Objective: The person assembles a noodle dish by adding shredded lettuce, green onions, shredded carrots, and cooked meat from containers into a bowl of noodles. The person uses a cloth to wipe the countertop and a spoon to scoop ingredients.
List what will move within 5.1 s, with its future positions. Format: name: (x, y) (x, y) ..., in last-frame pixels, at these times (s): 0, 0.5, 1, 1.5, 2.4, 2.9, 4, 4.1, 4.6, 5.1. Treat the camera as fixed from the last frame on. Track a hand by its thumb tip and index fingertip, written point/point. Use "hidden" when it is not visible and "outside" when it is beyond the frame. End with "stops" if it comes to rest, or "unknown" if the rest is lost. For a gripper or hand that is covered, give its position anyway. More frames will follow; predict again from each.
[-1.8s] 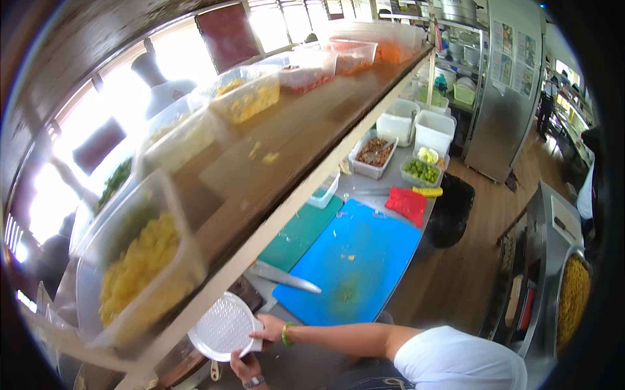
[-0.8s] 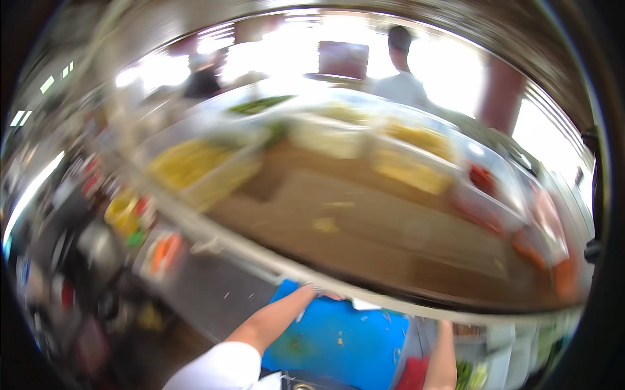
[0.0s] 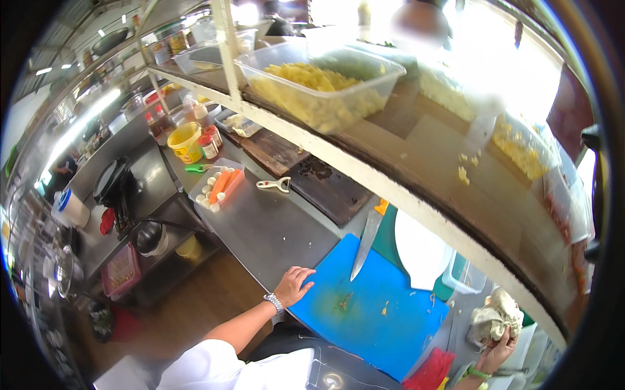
beige wiping cloth: (495, 318) (402, 352) (396, 335) (418, 337) (390, 298) (409, 329) (390, 294) (357, 270) (357, 227) (356, 191)
orange-handled knife: (370, 234) (370, 234) (370, 234) (370, 234) (268, 171) hidden (268, 150) stops
dark cutting board: (330, 189) (330, 189) (330, 189) (330, 189) (330, 189) (330, 189) hidden hidden hidden (212, 178)
left hand: (313, 283)/(314, 271) (309, 282)/(314, 265) (239, 231)/(241, 216) (355, 211)/(363, 207) (262, 180)/(264, 170) (264, 161)/(264, 151) (297, 189)/(295, 197) (302, 190)/(300, 195) (312, 190)/(313, 189) (196, 234)/(210, 234)
right hand: (508, 332)/(512, 324) (387, 356)/(416, 335) (384, 331)/(394, 323) (437, 333)/(448, 330) (379, 310)/(388, 295) (386, 326)/(424, 324) (379, 294)/(388, 292) (349, 275)/(359, 267) (387, 239)/(390, 237) (352, 181)/(351, 175)

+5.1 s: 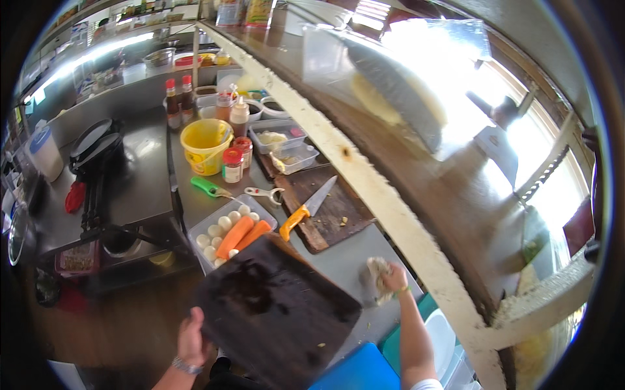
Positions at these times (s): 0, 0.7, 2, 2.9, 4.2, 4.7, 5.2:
beige wiping cloth: (378, 280) (331, 224) (359, 307) (372, 326) outside outside outside
dark cutting board: (276, 312) (161, 342) (220, 374) (232, 379) outside outside outside
left hand: (195, 308)/(211, 306) (106, 360)/(119, 357) (176, 345)/(181, 347) (185, 355)/(198, 360) outside outside outside
right hand: (382, 274)/(383, 265) (332, 231)/(330, 216) (362, 319)/(366, 298) (366, 329)/(379, 317) outside outside outside

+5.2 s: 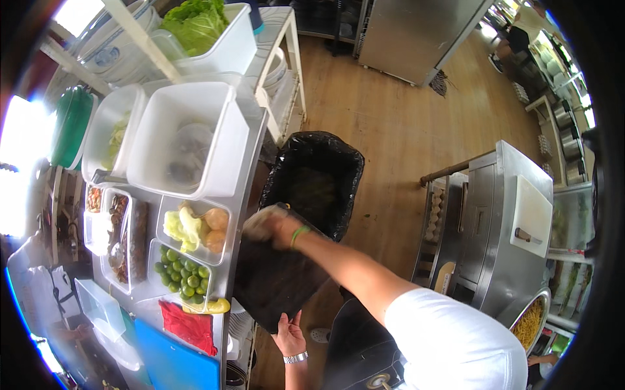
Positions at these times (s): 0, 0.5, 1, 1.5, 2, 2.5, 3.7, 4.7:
beige wiping cloth: (262, 223) (333, 235) (268, 298) (179, 367) (182, 369) (193, 349) stops
dark cutting board: (278, 270) (279, 312) outside outside hidden hidden hidden outside
clear rectangular plastic container: (100, 307) (100, 307) (100, 307) (100, 307) hidden hidden (137, 323) (153, 337)
left hand: (283, 317)/(272, 308) (302, 346)/(298, 337) outside outside outside/(165, 386) (146, 382)/(160, 386) (139, 341)/(126, 338) (156, 359)/(157, 361)
right hand: (275, 241)/(263, 226) (351, 244)/(336, 234) (338, 295)/(334, 296) (182, 369)/(163, 359) (188, 377)/(172, 359) (215, 358)/(201, 341) (142, 138)/(140, 137) (120, 133)/(115, 113)

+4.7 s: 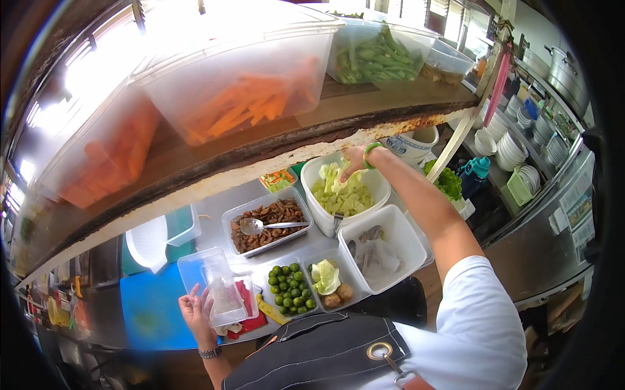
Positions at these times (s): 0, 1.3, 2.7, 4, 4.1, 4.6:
clear rectangular plastic container: (213, 286) (233, 275) (218, 283) (225, 278) (220, 276) (217, 280)
left hand: (196, 296)/(193, 297) (218, 293)/(207, 284) (209, 300)/(197, 286) (214, 298)/(201, 287) (209, 295)/(196, 285) (205, 299)/(192, 287)
right hand: (346, 183)/(348, 160) (353, 176)/(342, 169) (347, 200)/(339, 176) (357, 182)/(354, 168) (352, 171)/(356, 161) (340, 197)/(333, 180)

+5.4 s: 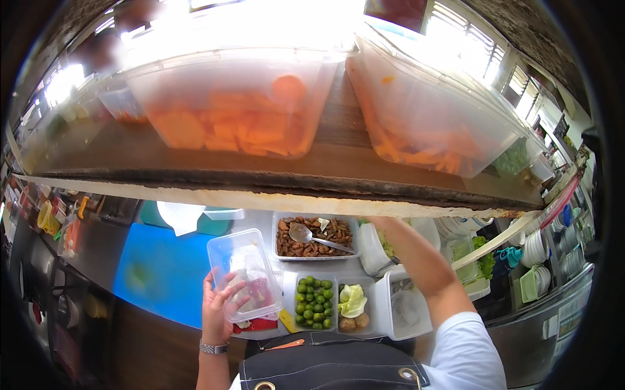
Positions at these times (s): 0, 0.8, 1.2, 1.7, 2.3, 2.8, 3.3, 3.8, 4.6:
clear rectangular plastic container: (244, 274) (257, 273) (270, 270) (285, 263) (268, 270) (109, 290) (69, 333) (221, 263) (228, 266)
left hand: (228, 288)/(217, 269) (241, 286)/(231, 267) (261, 279)/(249, 264) (272, 276)/(259, 261) (255, 282)/(242, 267) (110, 309)/(94, 311) (74, 344)/(69, 355) (217, 285)/(191, 269) (221, 286)/(198, 266)

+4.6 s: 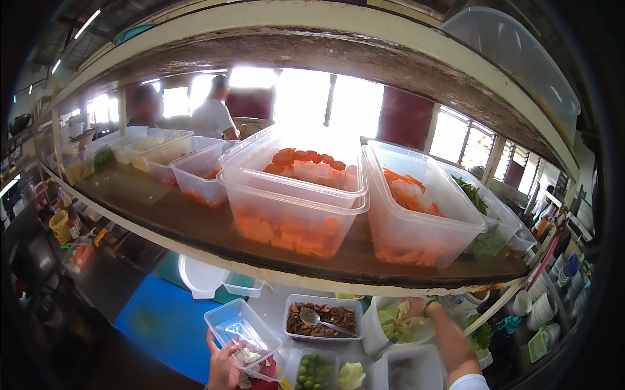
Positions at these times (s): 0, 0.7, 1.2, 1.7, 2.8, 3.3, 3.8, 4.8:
clear rectangular plastic container: (243, 333) (245, 338) (274, 341) (322, 328) (244, 346) (222, 351) (228, 349) (305, 359)
handful of chopped pale green lettuce: hidden hidden (382, 318) (379, 310) (254, 352) (231, 357) (235, 358) (304, 361)
left hand: (235, 348)/(214, 328) (236, 351)/(214, 332) (264, 356)/(242, 329) (314, 345)/(301, 322) (240, 361)/(239, 349) (218, 367)/(217, 350) (220, 364)/(219, 349) (297, 376)/(287, 355)
right hand: (400, 323)/(402, 304) (397, 320)/(388, 303) (378, 330)/(379, 310) (378, 306)/(372, 296) unknown

